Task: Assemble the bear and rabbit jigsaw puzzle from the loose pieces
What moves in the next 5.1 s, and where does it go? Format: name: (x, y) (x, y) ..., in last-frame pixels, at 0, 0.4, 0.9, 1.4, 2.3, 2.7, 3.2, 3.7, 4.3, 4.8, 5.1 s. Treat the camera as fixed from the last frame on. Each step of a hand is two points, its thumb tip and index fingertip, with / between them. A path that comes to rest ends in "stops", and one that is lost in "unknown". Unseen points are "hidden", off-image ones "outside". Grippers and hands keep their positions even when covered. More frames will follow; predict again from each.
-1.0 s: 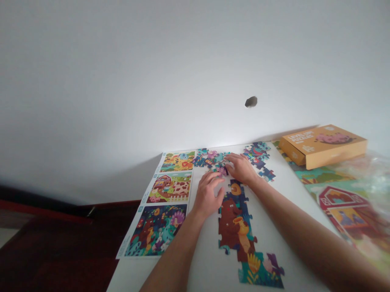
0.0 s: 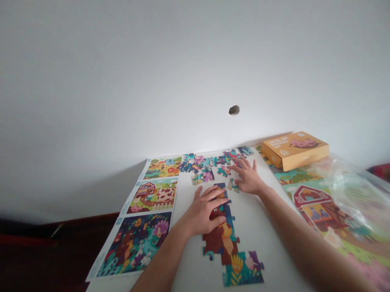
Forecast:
right hand: (236, 180)/(228, 166) (239, 168)/(240, 161) (235, 172)/(230, 167) (236, 171)/(228, 165) (235, 165)/(235, 160) (231, 157)/(234, 149) (229, 158)/(228, 151) (229, 158)/(232, 152) (244, 155)/(243, 149) (238, 155)/(241, 149) (243, 152)/(244, 148)

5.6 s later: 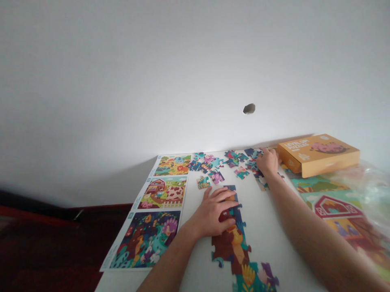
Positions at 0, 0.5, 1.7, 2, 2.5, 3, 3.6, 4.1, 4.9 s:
teal leaf-pattern corner puzzle piece: hidden hidden (264, 151) (263, 150) (230, 193) (228, 202) (226, 227) (220, 260) (226, 262)
left hand: (234, 224)/(240, 206) (234, 224)/(241, 206) (233, 224)/(240, 206) (235, 220)/(240, 204) (227, 195)/(228, 187) (225, 201)/(224, 198) (223, 199)/(223, 206) (225, 202)/(227, 205) (225, 203)/(228, 204)
right hand: (261, 153)/(260, 148) (248, 158)/(252, 151) (262, 152)/(261, 148) (261, 149)/(262, 145) (235, 184)/(232, 184) (234, 203)/(231, 187) (232, 220)/(233, 225) (226, 245)/(232, 251) (230, 251)/(235, 249)

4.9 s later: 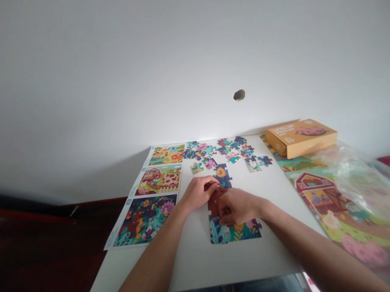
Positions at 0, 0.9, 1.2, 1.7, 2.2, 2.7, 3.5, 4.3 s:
teal leaf-pattern corner puzzle piece: (219, 232) (215, 217) (224, 217) (211, 233) (210, 241) (211, 243) (208, 239) (215, 240)
right hand: (222, 223)/(226, 222) (222, 211)/(227, 214) (231, 207)/(239, 208) (216, 223)/(219, 224) (220, 231)/(212, 227) (220, 241)/(208, 232) (218, 235)/(206, 230) (223, 236)/(213, 229)

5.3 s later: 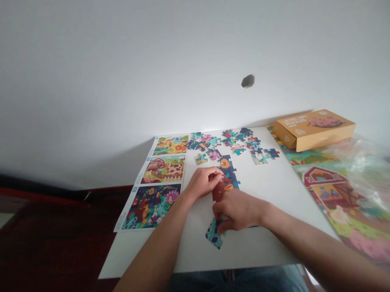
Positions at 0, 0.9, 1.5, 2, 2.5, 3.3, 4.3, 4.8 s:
teal leaf-pattern corner puzzle piece: (214, 234) (219, 245) (216, 233) (210, 232) (206, 235) (197, 215) stops
left hand: (220, 176)/(224, 177) (221, 176)/(224, 177) (220, 176)/(224, 176) (221, 176)/(224, 177) (221, 178)/(225, 179) (218, 172)/(222, 174) (216, 171)/(220, 160) (211, 168)/(213, 161)
right hand: (219, 233)/(220, 220) (224, 255)/(222, 229) (218, 247)/(218, 225) (213, 253)/(208, 232) (216, 246)/(207, 235) (216, 208)/(217, 207) (221, 175)/(219, 162) (223, 174)/(221, 162)

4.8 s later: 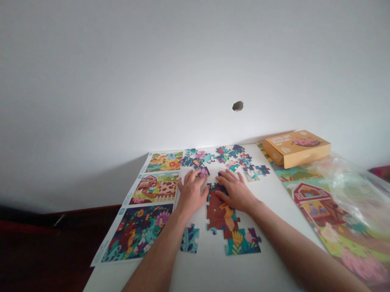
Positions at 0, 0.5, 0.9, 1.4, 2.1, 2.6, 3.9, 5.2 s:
pink and purple flower puzzle piece: (204, 172) (202, 172) (202, 172) (189, 172) (197, 174) stops
left hand: (205, 186)/(208, 179) (205, 185)/(207, 178) (205, 184)/(207, 179) (192, 180)/(194, 175) (200, 184)/(203, 177) stops
right hand: (217, 192)/(215, 179) (216, 193)/(214, 180) (216, 193)/(214, 180) (216, 193)/(214, 180) (217, 191)/(215, 180) (204, 161)/(202, 154) (201, 167)/(194, 159) (203, 169)/(194, 161)

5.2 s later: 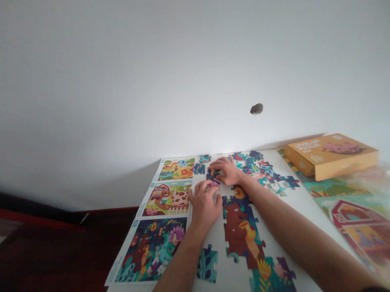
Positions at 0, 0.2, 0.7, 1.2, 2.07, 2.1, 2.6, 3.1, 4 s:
pink and purple flower puzzle piece: (213, 183) (213, 183) (213, 184) (217, 186) (217, 191) (217, 191) (219, 188) stops
dark navy patterned puzzle piece: (214, 173) (216, 172) (217, 159) (213, 163) hidden hidden hidden hidden hidden
right hand: (218, 178)/(208, 169) (218, 178)/(208, 169) (215, 163)/(214, 158) (217, 164)/(210, 159) (204, 178)/(200, 175) (204, 178)/(200, 174) (220, 167)/(232, 160) (219, 172)/(223, 162) (234, 163)/(237, 162)

